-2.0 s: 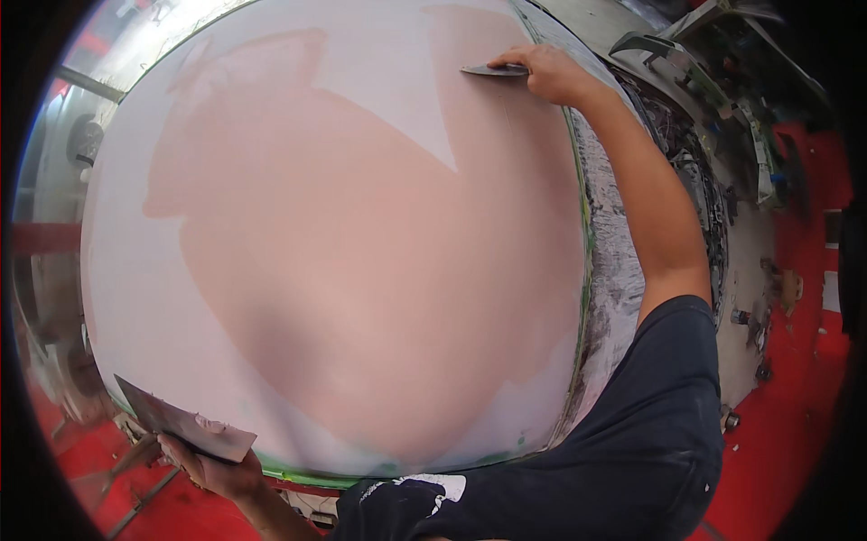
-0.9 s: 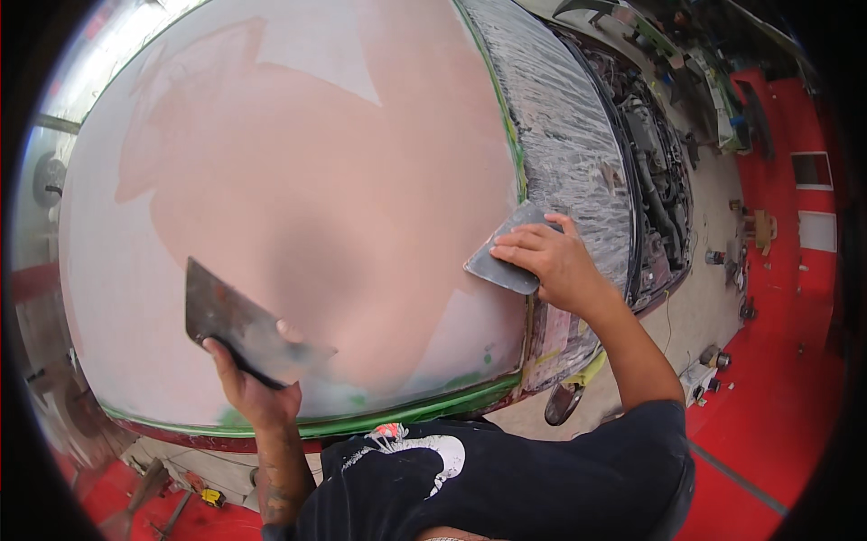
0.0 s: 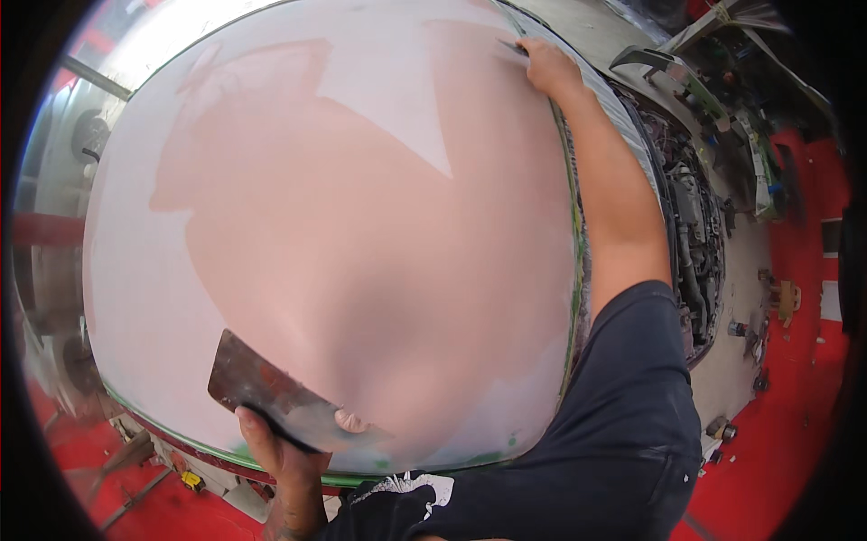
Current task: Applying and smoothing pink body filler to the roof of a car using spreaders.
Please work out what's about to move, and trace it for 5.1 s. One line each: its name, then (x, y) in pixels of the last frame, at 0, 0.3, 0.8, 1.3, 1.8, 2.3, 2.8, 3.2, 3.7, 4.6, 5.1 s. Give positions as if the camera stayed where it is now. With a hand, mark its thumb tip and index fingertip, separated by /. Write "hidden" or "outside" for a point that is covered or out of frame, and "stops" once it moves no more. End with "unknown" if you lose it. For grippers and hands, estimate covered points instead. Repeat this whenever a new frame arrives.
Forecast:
large dark metal spreader plate: (280, 398) (278, 405) (283, 400) (346, 377) (343, 377) (242, 422) (244, 417) (248, 413) (243, 407) (245, 405) (273, 390)
small gray metal spreader: (516, 49) (488, 50) (547, 208) (581, 329) (525, 256) (507, 23) (465, 21) (454, 44) (464, 98) (504, 257) (537, 382)
left hand: (233, 407)/(254, 355) (236, 417)/(258, 363) (239, 415)/(260, 358) (285, 380)/(321, 336) (278, 404)/(326, 332) (204, 428)/(215, 391) (206, 419)/(221, 385) (208, 418)/(223, 383) (210, 425)/(232, 378) (206, 408)/(219, 357) (225, 410)/(248, 349)
right hand: (539, 60)/(522, 42) (523, 52)/(493, 43) (581, 218)/(540, 203) (593, 345)/(569, 332) (538, 265)/(515, 231) (519, 29)/(515, 17) (478, 11)/(465, 13) (482, 44)/(448, 45) (506, 99)/(461, 93) (538, 268)/(493, 250) (545, 402)/(519, 385)

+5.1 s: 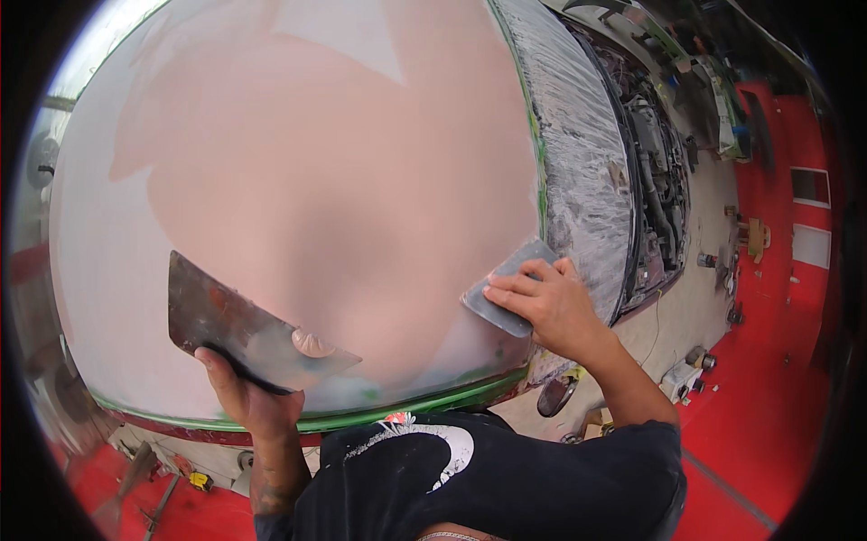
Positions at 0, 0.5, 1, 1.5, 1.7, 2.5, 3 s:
large dark metal spreader plate: (241, 327) (348, 277) (186, 381) (189, 368) (192, 369) (202, 402) (253, 390)
small gray metal spreader: (512, 288) (487, 255) outside outside (430, 26) (511, 242) (523, 316)
left hand: (195, 360)/(211, 287) (293, 276)/(339, 228) (161, 397)/(158, 355) (165, 383)/(163, 338) (163, 380)/(167, 343) (170, 428)/(170, 371) (215, 420)/(222, 370)
right hand: (524, 309)/(495, 292) (500, 281)/(469, 272) outside outside (471, 22)/(428, 18) (532, 257)/(502, 244) (539, 328)/(525, 307)

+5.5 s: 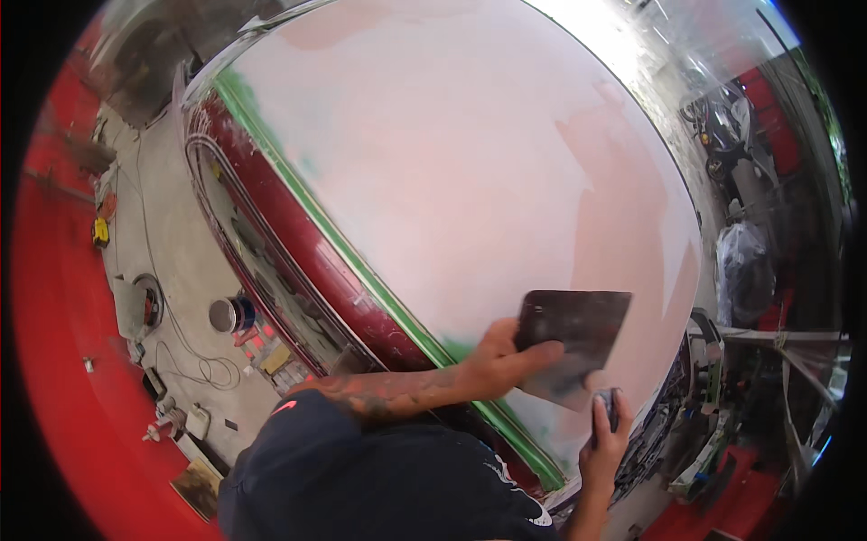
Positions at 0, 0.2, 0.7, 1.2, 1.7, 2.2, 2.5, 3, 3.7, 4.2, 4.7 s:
large dark metal spreader plate: (570, 341) (407, 311) (443, 294) (240, 406) (243, 86) (254, 104) (251, 115) (257, 3) (245, 6) (248, 2) hidden
small gray metal spreader: (604, 413) (630, 514) (628, 538) (301, 469) (325, 352) (522, 513) (639, 285) outside (370, 5) outside (367, 4)
left hand: (547, 345)/(557, 332) (405, 320)/(415, 301) (439, 304)/(447, 293) (229, 417)/(239, 396) (227, 88)/(242, 89) (242, 104)/(252, 113) (240, 121)/(247, 115) (242, 6)/(251, 6) (233, 7)/(240, 8) (235, 2)/(242, 4) unknown
right hand: (611, 428)/(620, 406) (614, 503)/(627, 498) (626, 535)/(650, 524) (337, 489)/(284, 471) (313, 381)/(367, 340) (516, 524)/(558, 495) (650, 295)/(667, 266) outside outside/(377, 5) outside outside/(369, 5)

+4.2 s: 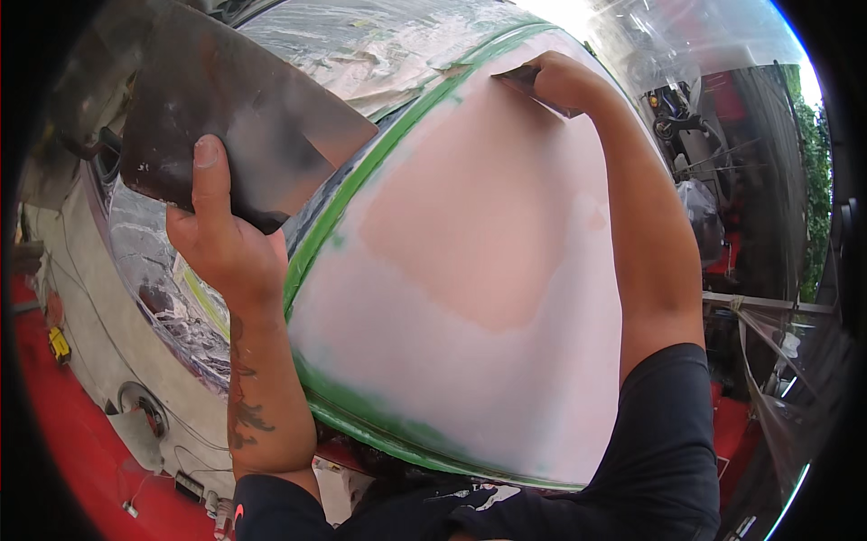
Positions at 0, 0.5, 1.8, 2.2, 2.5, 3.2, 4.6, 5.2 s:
large dark metal spreader plate: (237, 119) hidden (243, 127) (234, 134) (234, 133) (230, 137) (226, 150) (220, 149)
small gray metal spreader: (528, 84) (497, 121) (520, 79) (496, 125) (523, 172) (547, 88) (555, 124) (576, 221)
right hand: (542, 81)/(520, 82) (528, 129)/(494, 117) (547, 83)/(519, 72) (547, 126)/(504, 119) (571, 183)/(524, 166) (576, 99)/(543, 85) (588, 137)/(561, 121) (598, 223)/(564, 207)

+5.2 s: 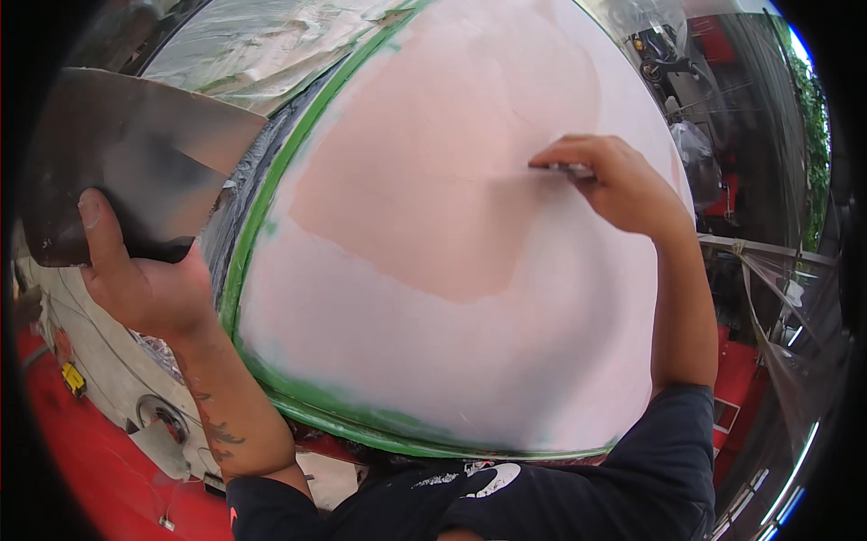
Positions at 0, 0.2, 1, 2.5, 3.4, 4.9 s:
large dark metal spreader plate: (138, 165) (139, 156) (149, 150) (147, 155) (149, 156) (157, 151)
small gray metal spreader: (562, 169) (540, 32) (431, 110) (495, 110) (496, 281) (447, 220)
left hand: (155, 192)/(92, 177) (121, 191)/(87, 169) (94, 184)/(99, 147) (100, 188)/(102, 155) (94, 193)/(101, 160) (113, 186)/(94, 164)
right hand: (588, 170)/(546, 154) (571, 47)/(540, 31) (499, 103)/(442, 104) (537, 124)/(508, 107) (543, 265)/(498, 246) (491, 242)/(442, 204)

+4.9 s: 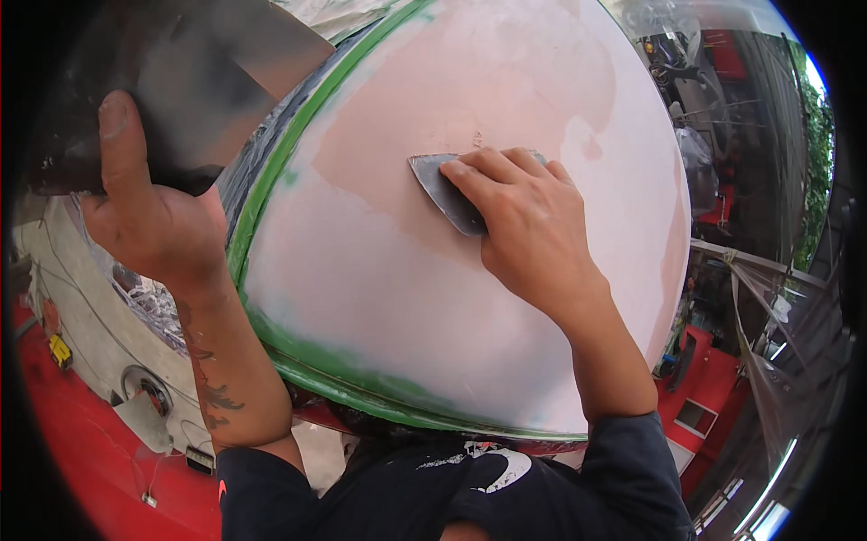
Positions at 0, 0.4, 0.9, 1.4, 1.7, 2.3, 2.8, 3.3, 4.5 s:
large dark metal spreader plate: (176, 88) (177, 93) (171, 103) (181, 93) (185, 92) (192, 90) (350, 114) (261, 143) (227, 114)
small gray metal spreader: (463, 187) (467, 99) (482, 211) (578, 118) (509, 127) (493, 260) (481, 244) (617, 283) (676, 163)
left hand: (126, 117)/(103, 100) (164, 114)/(129, 88) (126, 118)/(119, 99) (125, 118)/(119, 90) (148, 124)/(123, 101) (120, 108)/(127, 81) (312, 139)/(358, 93) (231, 184)/(252, 105) (187, 152)/(206, 71)
right hand: (504, 211)/(459, 170) (528, 113)/(474, 89) (540, 194)/(493, 188) (585, 124)/(568, 108) (540, 141)/(504, 126) (545, 257)/(503, 237) (458, 288)/(444, 294) (603, 297)/(627, 269) (681, 194)/(680, 156)

